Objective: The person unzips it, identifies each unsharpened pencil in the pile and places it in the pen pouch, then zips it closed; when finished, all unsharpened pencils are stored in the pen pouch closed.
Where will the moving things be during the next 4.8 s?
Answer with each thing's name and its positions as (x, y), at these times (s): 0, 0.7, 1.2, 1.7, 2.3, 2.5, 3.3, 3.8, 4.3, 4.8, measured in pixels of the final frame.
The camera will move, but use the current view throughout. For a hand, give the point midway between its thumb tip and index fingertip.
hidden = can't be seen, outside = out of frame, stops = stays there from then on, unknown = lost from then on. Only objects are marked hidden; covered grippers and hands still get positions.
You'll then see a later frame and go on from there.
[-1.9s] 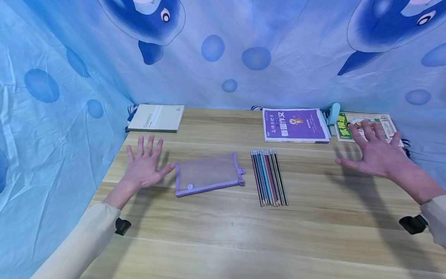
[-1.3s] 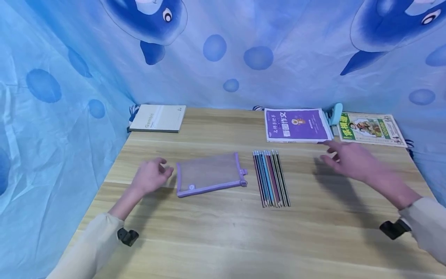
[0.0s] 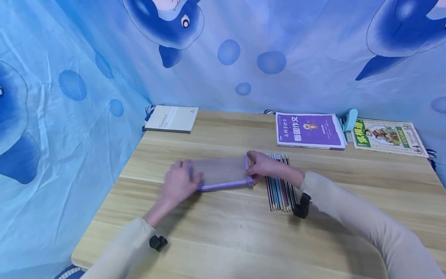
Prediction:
left hand: (196, 173) (249, 181) (244, 186) (238, 185) (237, 185) (236, 185) (194, 185) (183, 189) (215, 186) (219, 184)
right hand: (243, 165) (244, 164) (243, 165) (243, 164) (242, 168) (242, 168) (249, 168) (249, 167) (245, 165) (254, 164)

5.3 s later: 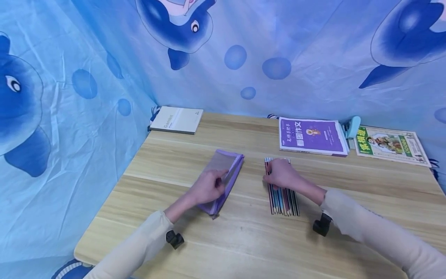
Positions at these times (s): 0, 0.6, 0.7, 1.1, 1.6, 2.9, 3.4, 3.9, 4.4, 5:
red striped unsharpened pencil: (268, 186) (268, 186) (268, 186) (266, 186) (263, 186) (235, 172) hidden hidden hidden hidden
left hand: (221, 180) (223, 179) (223, 180) (224, 180) (224, 179) (226, 172) (224, 171) (224, 172) (227, 173) (228, 174)
right hand: (264, 179) (263, 180) (263, 180) (263, 181) (258, 180) (235, 168) (234, 168) (263, 174) (274, 179) (273, 180)

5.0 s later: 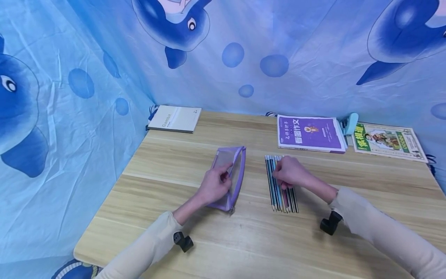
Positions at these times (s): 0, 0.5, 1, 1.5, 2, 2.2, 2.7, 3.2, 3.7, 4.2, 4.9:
black striped unsharpened pencil: hidden hidden (272, 186) (271, 183) (270, 182) (267, 177) (247, 169) (236, 170) (233, 171) hidden hidden
black striped sharpened pencil: (269, 183) (269, 183) (269, 183) (265, 183) (257, 184) stops
right hand: (271, 178) (269, 178) (269, 180) (269, 180) (267, 181) (263, 175) (245, 164) (234, 171) (231, 173) (246, 170) (276, 178)

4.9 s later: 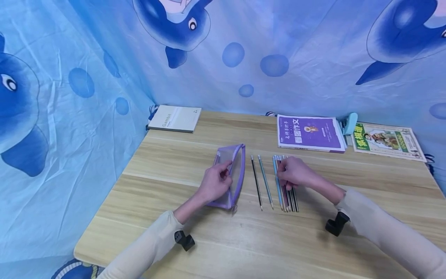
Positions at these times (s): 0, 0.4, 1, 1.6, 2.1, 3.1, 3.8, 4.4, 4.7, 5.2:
yellowish striped unsharpened pencil: hidden (280, 185) (280, 185) (279, 184) (279, 184) (245, 164) (237, 170) (234, 176) hidden hidden
right hand: (277, 177) (276, 180) (275, 179) (274, 179) (273, 177) (245, 158) (235, 170) (234, 169) (246, 164) (280, 174)

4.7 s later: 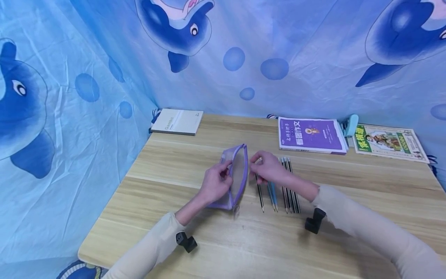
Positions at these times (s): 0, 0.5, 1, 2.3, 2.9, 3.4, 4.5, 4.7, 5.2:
black striped unsharpened pencil: (291, 185) (291, 185) (291, 185) (288, 182) (263, 169) (245, 169) hidden hidden hidden
right hand: (247, 166) (281, 175) (285, 177) (285, 180) (263, 161) (246, 163) (235, 169) (248, 165) (290, 170)

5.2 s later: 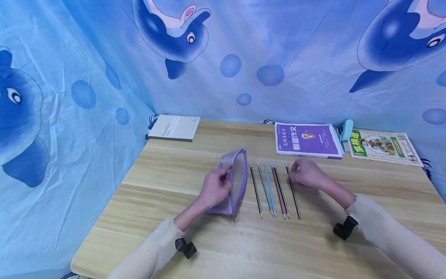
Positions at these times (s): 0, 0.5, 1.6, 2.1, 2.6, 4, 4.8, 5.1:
purple mesh zip pouch: (229, 182) (228, 182) (228, 182) (228, 182) (227, 182) (224, 185) (215, 172) (213, 173)
black striped unsharpened pencil: (293, 191) (293, 191) (252, 170) (241, 174) (237, 172) hidden hidden hidden
left hand: (226, 175) (226, 175) (226, 174) (226, 174) (226, 174) (216, 180) (182, 187) (185, 188)
right hand: (287, 175) (288, 180) (255, 160) (241, 167) (237, 170) (240, 166) (238, 158) (208, 168)

